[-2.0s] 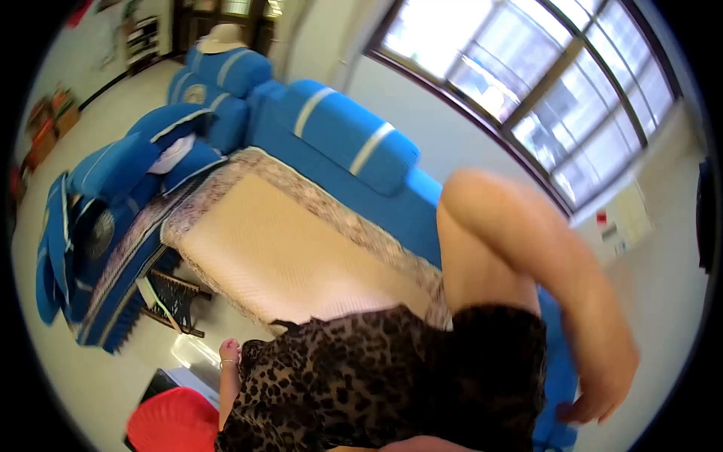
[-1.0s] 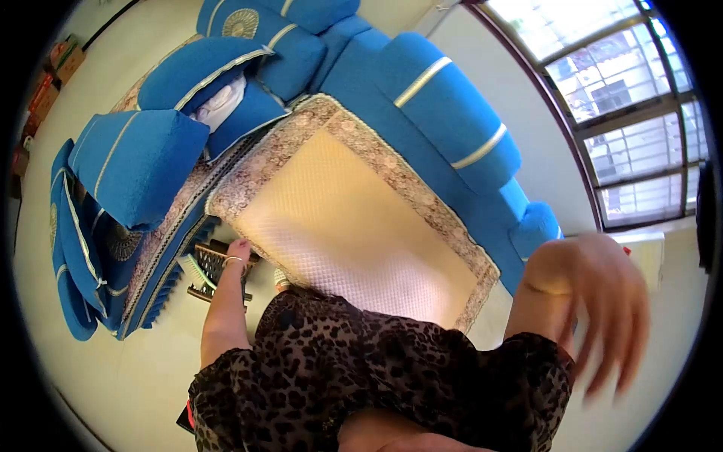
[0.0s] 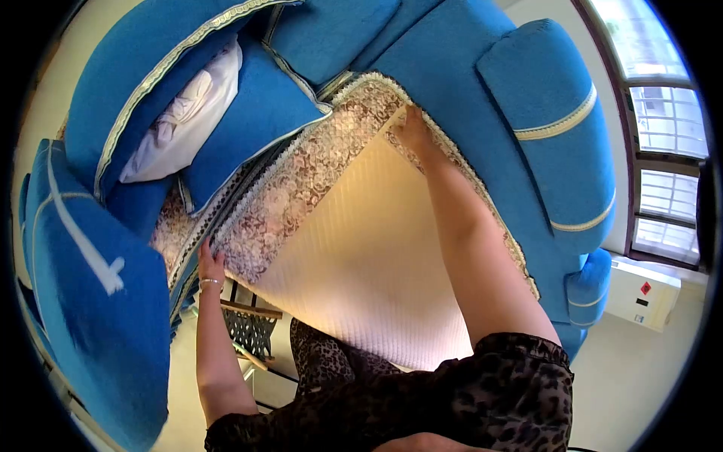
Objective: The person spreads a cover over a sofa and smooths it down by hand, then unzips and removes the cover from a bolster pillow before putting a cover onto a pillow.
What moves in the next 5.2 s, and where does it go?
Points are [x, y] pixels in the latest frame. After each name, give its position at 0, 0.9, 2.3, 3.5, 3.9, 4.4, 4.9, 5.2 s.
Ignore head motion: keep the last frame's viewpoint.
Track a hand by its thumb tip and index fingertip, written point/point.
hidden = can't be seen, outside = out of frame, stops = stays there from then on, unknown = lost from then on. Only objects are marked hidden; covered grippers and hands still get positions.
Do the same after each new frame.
beige quilted sofa cover with floral border: [361, 232] [354, 231] [355, 250] [349, 239] [356, 243] [352, 265] stops
left hand: [219, 251]/[208, 238] [211, 242]/[207, 244] [270, 233]/[250, 212] [272, 225]/[254, 208] [273, 223]/[256, 207] [274, 224]/[257, 210] [246, 279]/[219, 274] [289, 278]/[260, 265]
right hand: [396, 126]/[410, 105] [402, 86]/[404, 81] [364, 125]/[375, 107] [381, 91]/[393, 81] [381, 145]/[381, 126] [354, 211]/[360, 189] stops

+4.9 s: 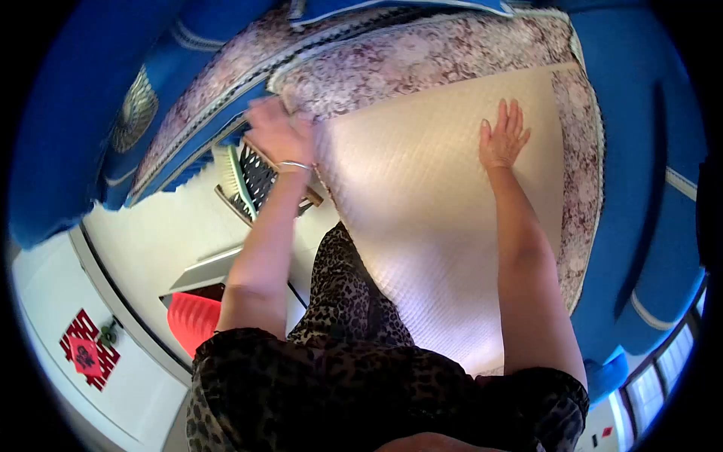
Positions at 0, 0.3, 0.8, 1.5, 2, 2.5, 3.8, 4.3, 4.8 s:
beige quilted sofa cover with floral border: [441, 192] [441, 192] [441, 192] [441, 192] [441, 192] [441, 192] [441, 192] [471, 285] [498, 319]
left hand: [318, 121]/[290, 99] [371, 147]/[346, 113] [352, 165]/[329, 138] [402, 261]/[399, 238] [403, 255]/[399, 237] [400, 249]/[399, 235] [498, 299]/[502, 287] [499, 301]/[504, 289] [507, 310]/[513, 299]
right hand: [485, 122]/[504, 102] [481, 125]/[502, 110] [422, 196]/[449, 181] [425, 193]/[447, 181] [425, 230]/[444, 213] [487, 351]/[493, 353] [518, 358]/[524, 358] [538, 363]/[535, 365] [538, 358]/[535, 359]

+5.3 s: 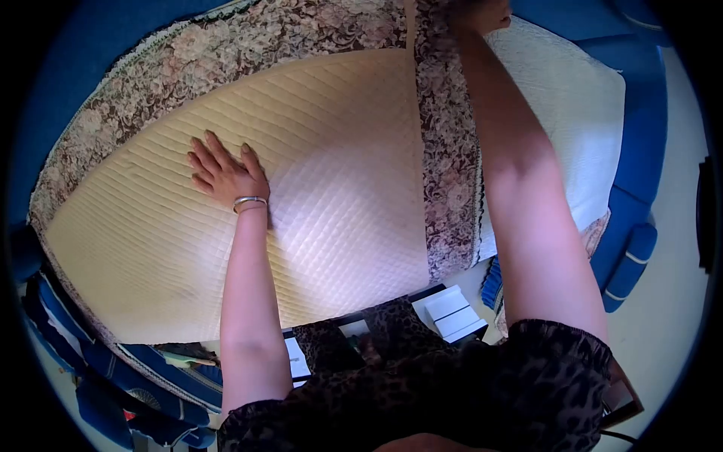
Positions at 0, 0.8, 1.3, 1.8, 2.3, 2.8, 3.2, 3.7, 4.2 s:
left hand: [245, 144]/[207, 131] [246, 141]/[209, 130] [248, 145]/[211, 135] [246, 144]/[209, 134] [356, 247]/[354, 221] [299, 297]/[292, 279] [279, 347]/[274, 333] [205, 307]/[178, 306] [202, 304]/[176, 306]
right hand: outside [393, 137]/[400, 103] [433, 212]/[454, 190] [418, 265]/[435, 245] [397, 268]/[408, 247] [337, 291]/[336, 276] [323, 344]/[323, 335] [296, 352]/[283, 331] [276, 372]/[270, 361]

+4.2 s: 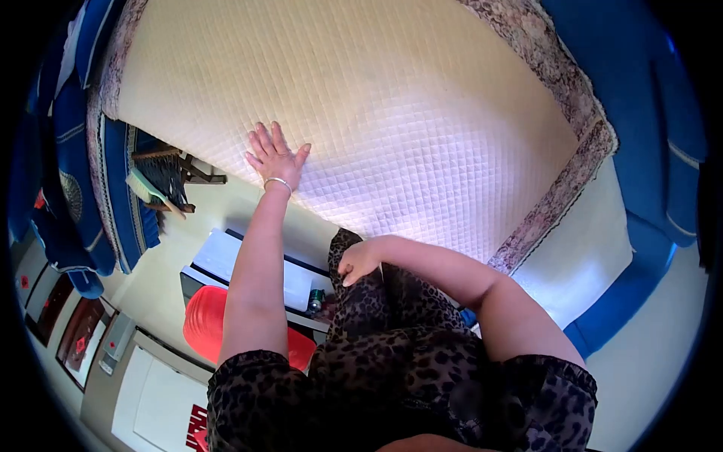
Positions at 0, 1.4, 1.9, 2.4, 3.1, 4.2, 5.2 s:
left hand: [307, 147]/[272, 124] [237, 104]/[222, 81] [222, 49]/[212, 27] [137, 86]/[122, 88] [134, 87]/[120, 90] [137, 85]/[120, 89] [244, 109]/[221, 83]
right hand: [341, 268]/[332, 253] [318, 46]/[325, 21] [315, 44]/[324, 18] [320, 44]/[328, 18] [131, 76]/[141, 58] [127, 47]/[133, 21] [248, 238]/[244, 219]

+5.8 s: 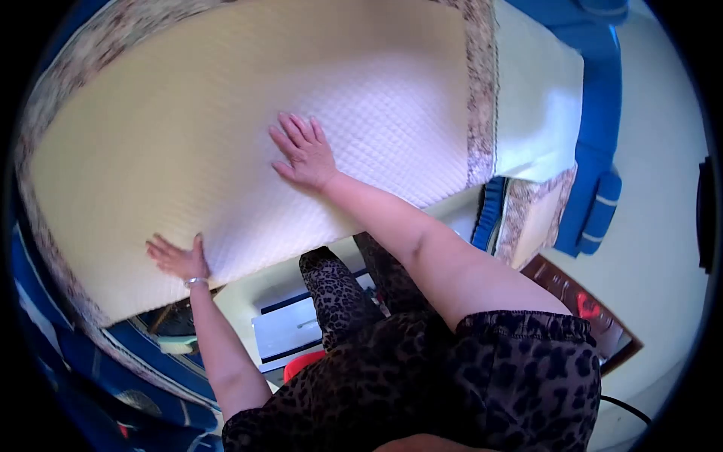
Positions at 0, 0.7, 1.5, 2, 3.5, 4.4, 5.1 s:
left hand: [198, 233]/[153, 235] [374, 102]/[359, 70] [338, 208]/[314, 174] [206, 336]/[197, 319] [307, 389]/[287, 368] [326, 406]/[319, 390] unknown
right hand: [280, 164]/[277, 129] [482, 165]/[492, 165] [451, 213]/[448, 216] [496, 229]/[488, 229] [535, 174]/[525, 173] [513, 15]/[496, 15] [501, 100]/[473, 76]

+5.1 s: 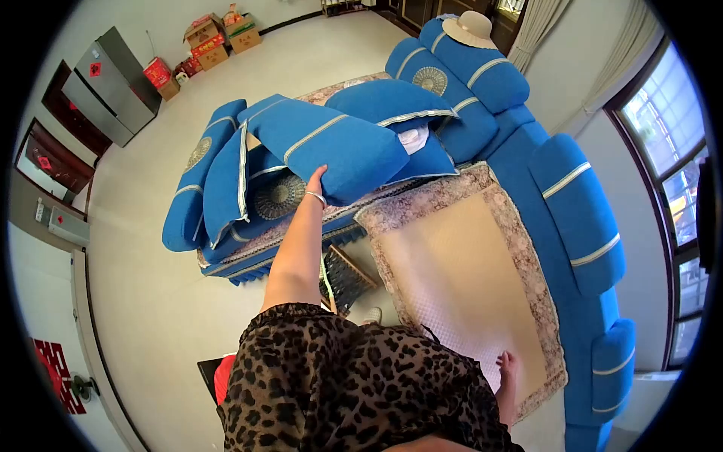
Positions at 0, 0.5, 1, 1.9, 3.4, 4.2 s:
long blue bolster pillow with medallion: [322, 145] [327, 144] [323, 175] [371, 181] [531, 285] [518, 280]
left hand: [326, 164]/[330, 171] [347, 162]/[347, 167] [402, 207]/[391, 208] [364, 230]/[376, 239] [552, 334]/[561, 311] unknown
right hand: [503, 352]/[502, 352] [494, 324]/[502, 321] [406, 240]/[421, 216] [473, 223]/[473, 221] [592, 355]/[589, 346] [554, 329]/[551, 327]

